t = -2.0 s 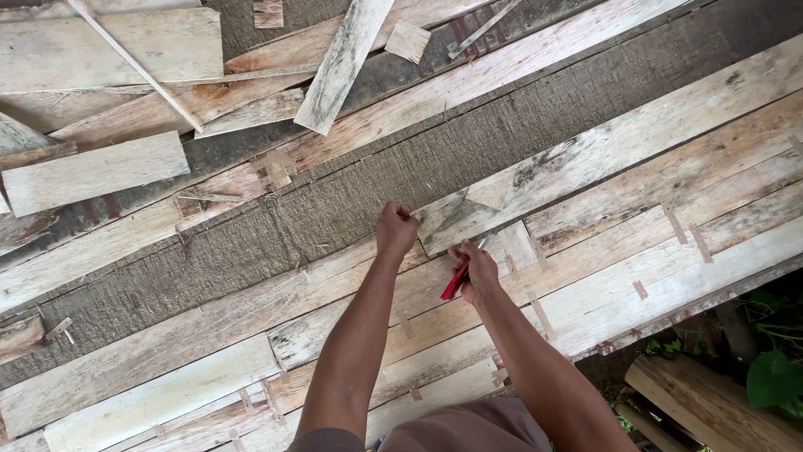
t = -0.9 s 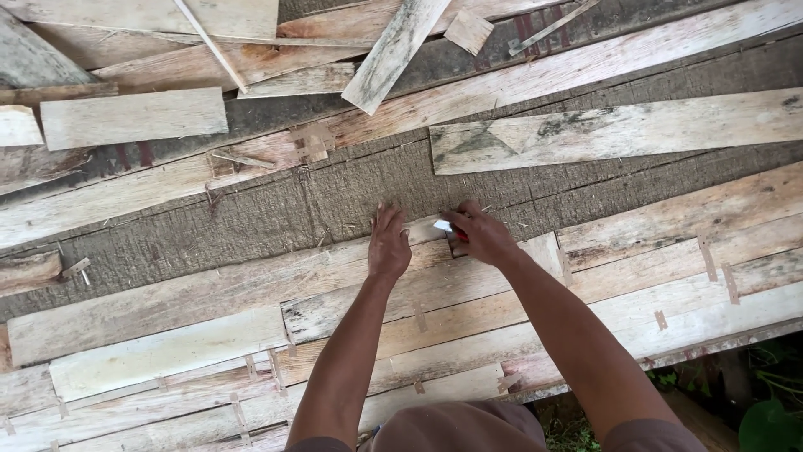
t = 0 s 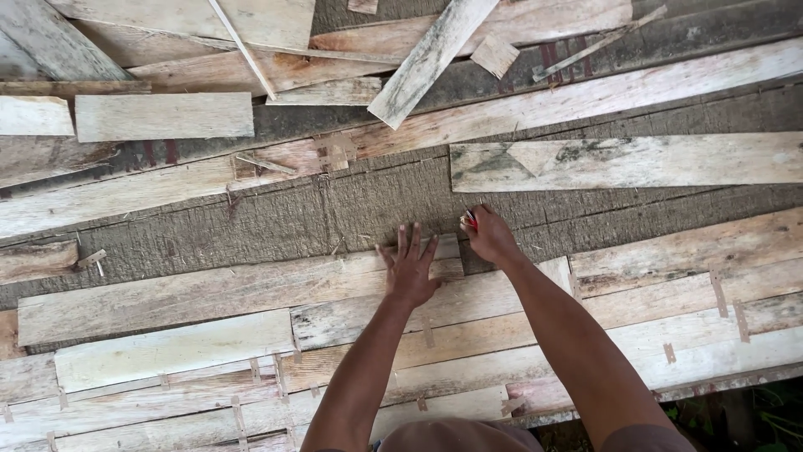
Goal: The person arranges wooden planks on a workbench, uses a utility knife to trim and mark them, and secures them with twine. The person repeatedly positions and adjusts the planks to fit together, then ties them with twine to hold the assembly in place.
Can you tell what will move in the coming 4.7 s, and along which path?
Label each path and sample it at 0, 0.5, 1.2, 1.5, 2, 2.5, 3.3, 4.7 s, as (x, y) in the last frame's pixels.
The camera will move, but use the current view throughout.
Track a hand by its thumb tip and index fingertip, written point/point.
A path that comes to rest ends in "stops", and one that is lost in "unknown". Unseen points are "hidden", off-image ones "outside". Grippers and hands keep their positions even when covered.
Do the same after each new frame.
red utility knife: (472, 222) (431, 154) (453, 185) (495, 268) (478, 261) (479, 258) (468, 253) (650, 171)
long pale plank with dark green stains: (634, 161) (634, 161) (634, 161) (634, 161) (634, 161) (634, 161) (634, 161) (693, 156)
long beige wooden plank: (241, 291) (241, 291) (241, 291) (235, 285) (243, 286) (242, 287) (235, 291) (323, 286)
small wood trimmings: (465, 225) (414, 143) (332, 83) stops
left hand: (442, 281)/(438, 234) (429, 244)/(408, 194) (376, 262)/(356, 214) (361, 292)/(350, 244) (367, 284)/(354, 248) (366, 286)/(355, 249) (366, 286)/(352, 250) (473, 191)/(443, 178)
right hand: (463, 227)/(471, 220) (406, 154)/(414, 146) (425, 179)/(437, 169) (474, 260)/(484, 254) (462, 258)/(467, 251) (461, 259)/(467, 250) (459, 259)/(465, 253) (640, 184)/(627, 136)

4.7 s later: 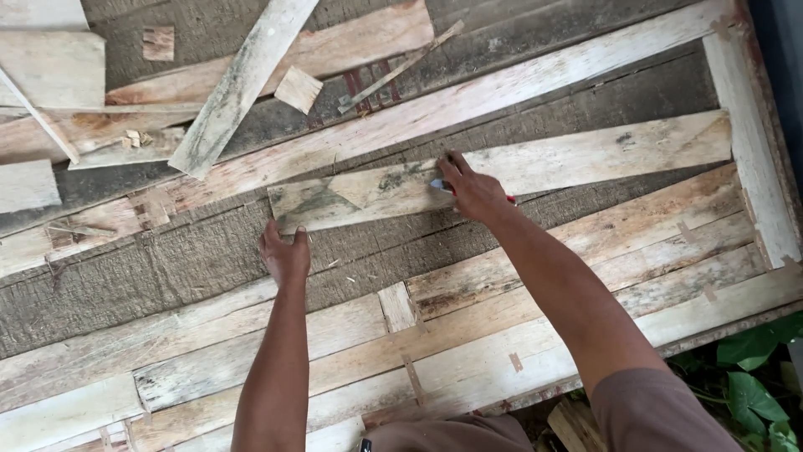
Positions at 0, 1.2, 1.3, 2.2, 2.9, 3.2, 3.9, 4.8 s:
red utility knife: (467, 192) (472, 233) (475, 237) (493, 238) (490, 239) (494, 241) (492, 243) (406, 267)
long pale plank with dark green stains: (504, 173) (510, 213) (513, 216) (536, 209) (538, 213) (534, 211) (534, 205) (507, 218)
left hand: (306, 230)/(276, 220) (283, 274)/(299, 284) (286, 276)/(299, 284) (333, 305)/(326, 262) (334, 305)/(327, 255) (333, 307)/(326, 257) (331, 305)/(324, 257) (299, 323)/(285, 276)
right hand: (460, 205)/(439, 160) (479, 249)/(448, 212) (480, 251)/(452, 215) (480, 248)/(448, 224) (486, 253)/(444, 231) (491, 251)/(448, 232) (487, 249)/(445, 231) (409, 278)/(382, 247)

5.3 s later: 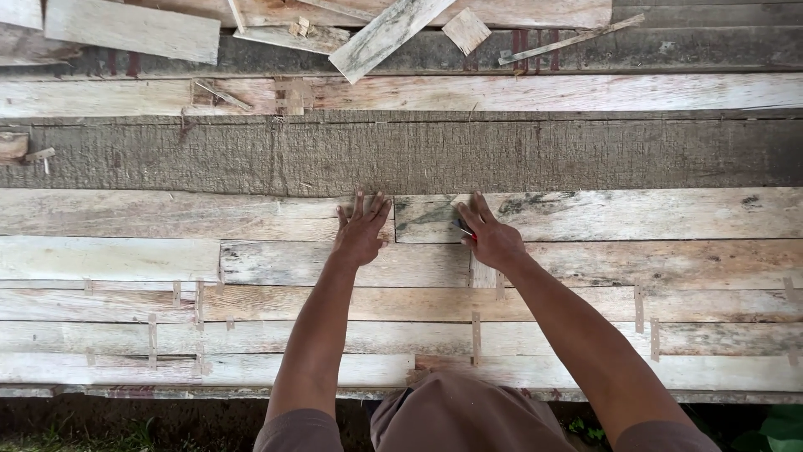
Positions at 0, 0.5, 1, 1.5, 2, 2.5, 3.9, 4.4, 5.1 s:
red utility knife: (469, 234) (466, 228) (477, 232) (473, 245) (451, 295) (501, 303) (546, 238) (451, 307) (276, 331)
long pale plank with dark green stains: (615, 215) (616, 214) (593, 206) stops
left hand: (385, 243)/(390, 202) (383, 238)/(399, 210) (407, 239)/(410, 207) (381, 253)/(378, 220) (392, 287)/(379, 250) (463, 299)/(462, 263) (446, 275)/(445, 233) (346, 341)/(333, 303) (185, 396)/(165, 363)
right hand: (463, 236)/(459, 201) (462, 236)/(459, 201) (469, 240)/(472, 198) (465, 255)/(466, 210) (442, 303)/(451, 262) (493, 308)/(507, 270) (535, 248)/(562, 214) (432, 312)/(454, 269) (263, 345)/(272, 300)

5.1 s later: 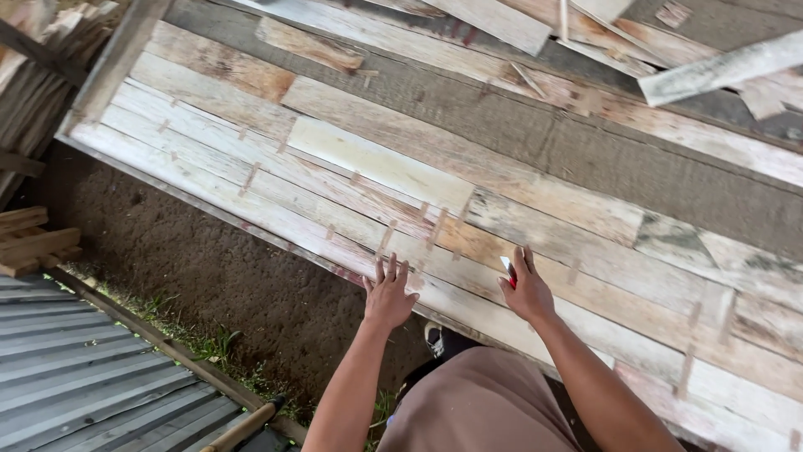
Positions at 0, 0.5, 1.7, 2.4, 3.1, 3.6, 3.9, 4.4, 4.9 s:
red utility knife: (512, 276) (461, 213) (345, 145) (349, 152) (344, 150) (344, 147) stops
left hand: (420, 295)/(405, 263) (343, 234)/(334, 206) (280, 120)/(296, 106) (294, 95)/(308, 77) (296, 95)/(308, 85) (300, 97)/(311, 84) stops
right hand: (498, 282)/(517, 250) (456, 217)/(464, 193) (340, 140)/(359, 129) (344, 152)/(364, 136) (341, 150)/(358, 131) (340, 149)/(358, 131) (339, 148)/(356, 130) (338, 147)/(355, 130) (335, 141)/(351, 126)

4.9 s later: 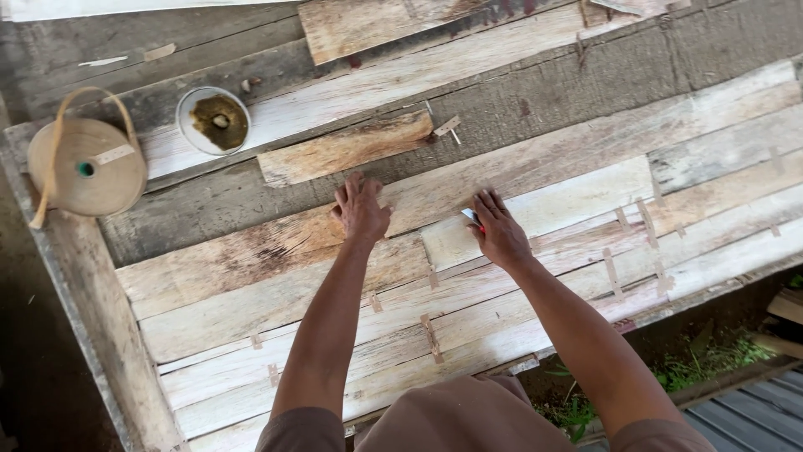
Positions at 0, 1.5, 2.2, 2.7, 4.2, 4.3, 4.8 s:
left hand: (390, 209)/(380, 191) (408, 234)/(412, 206) (410, 234)/(412, 208) (402, 204)/(396, 186) (361, 205)/(353, 188) (355, 226)/(349, 211) (390, 252)/(384, 229)

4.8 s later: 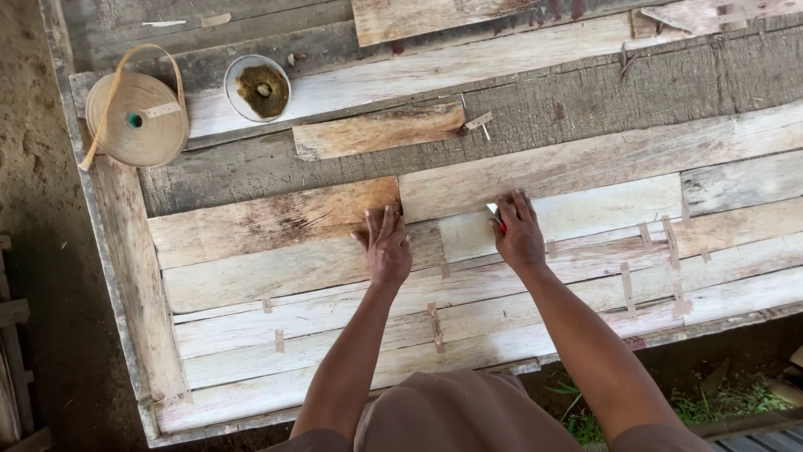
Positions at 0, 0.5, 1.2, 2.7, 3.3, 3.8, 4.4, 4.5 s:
red utility knife: (499, 221) (499, 220) (500, 221) (502, 164) (515, 172) (509, 189) stops
left hand: (406, 241)/(404, 217) (408, 243)/(405, 217) (406, 243)/(407, 217) (409, 209)/(403, 180) (408, 203)/(408, 177) (405, 206)/(403, 168) (394, 213)/(393, 184) (396, 219)/(393, 185)
right hand: (491, 222)/(499, 198) (490, 221)/(499, 197) (491, 220)/(498, 197) (500, 193)/(501, 160) (507, 185)/(506, 155) (503, 214)/(494, 164) stops

